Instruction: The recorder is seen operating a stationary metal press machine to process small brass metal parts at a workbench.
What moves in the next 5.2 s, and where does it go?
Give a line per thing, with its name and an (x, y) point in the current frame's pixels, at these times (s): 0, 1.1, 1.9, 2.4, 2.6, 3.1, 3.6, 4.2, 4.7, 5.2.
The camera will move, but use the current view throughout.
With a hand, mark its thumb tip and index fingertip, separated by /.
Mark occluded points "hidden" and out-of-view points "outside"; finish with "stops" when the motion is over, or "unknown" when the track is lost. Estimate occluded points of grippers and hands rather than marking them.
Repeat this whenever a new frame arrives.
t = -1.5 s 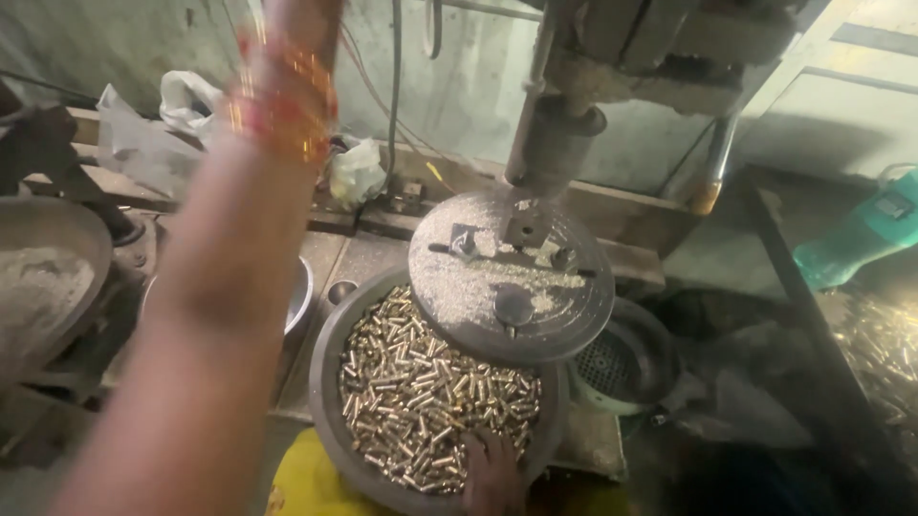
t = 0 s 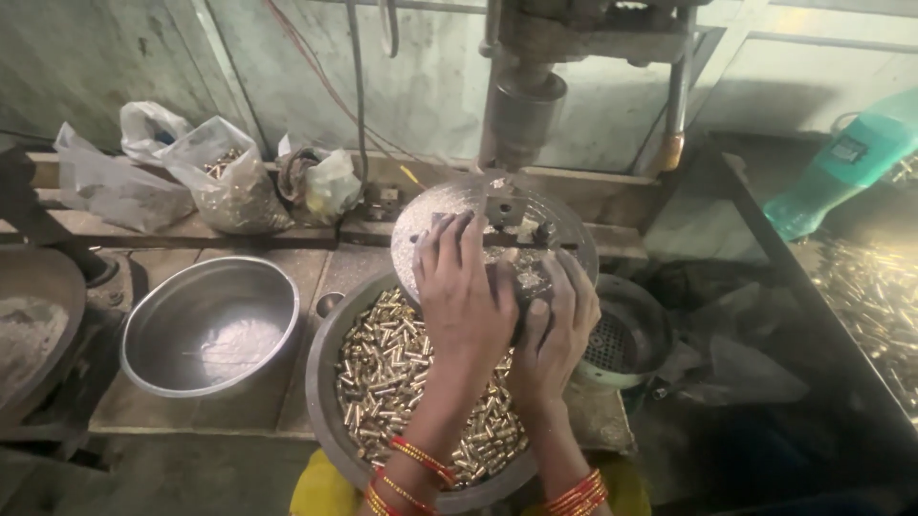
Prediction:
left hand: (506, 253)/(477, 210) (492, 269)/(484, 195) (489, 271)/(480, 194) (557, 143)/(471, 77) (589, 108)/(514, 54) (570, 99)/(519, 61) (573, 97)/(519, 66) (569, 99)/(515, 66) (573, 96)/(521, 67) (573, 99)/(525, 69)
right hand: (541, 295)/(552, 256) (543, 309)/(539, 271) (544, 312)/(539, 270) (547, 313)/(536, 270) (548, 311)/(538, 265) (545, 309)/(536, 268) (545, 307)/(536, 265) (547, 309)/(535, 267) (544, 306)/(532, 269) (497, 290)/(495, 263)

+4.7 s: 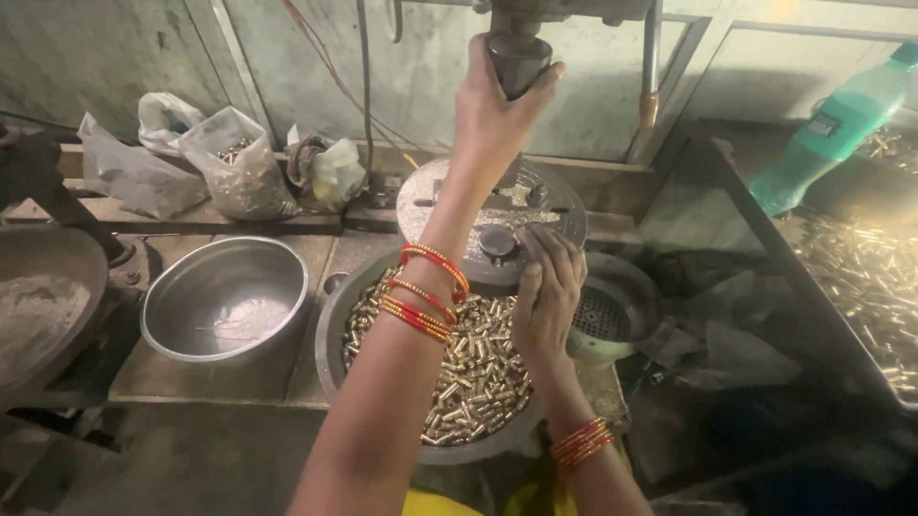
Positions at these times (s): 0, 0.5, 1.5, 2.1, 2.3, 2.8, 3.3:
left hand: (560, 68)/(513, 44) (560, 70)/(517, 45) (561, 67)/(514, 41) (556, 71)/(516, 42) (553, 71)/(513, 44) (553, 67)/(530, 64) (551, 74)/(543, 79)
right hand: (536, 261)/(525, 230) (494, 249)/(492, 225) (502, 254)/(482, 216) (515, 252)/(492, 223) (498, 255)/(483, 234) (483, 295)/(490, 245) (620, 359)/(644, 310)

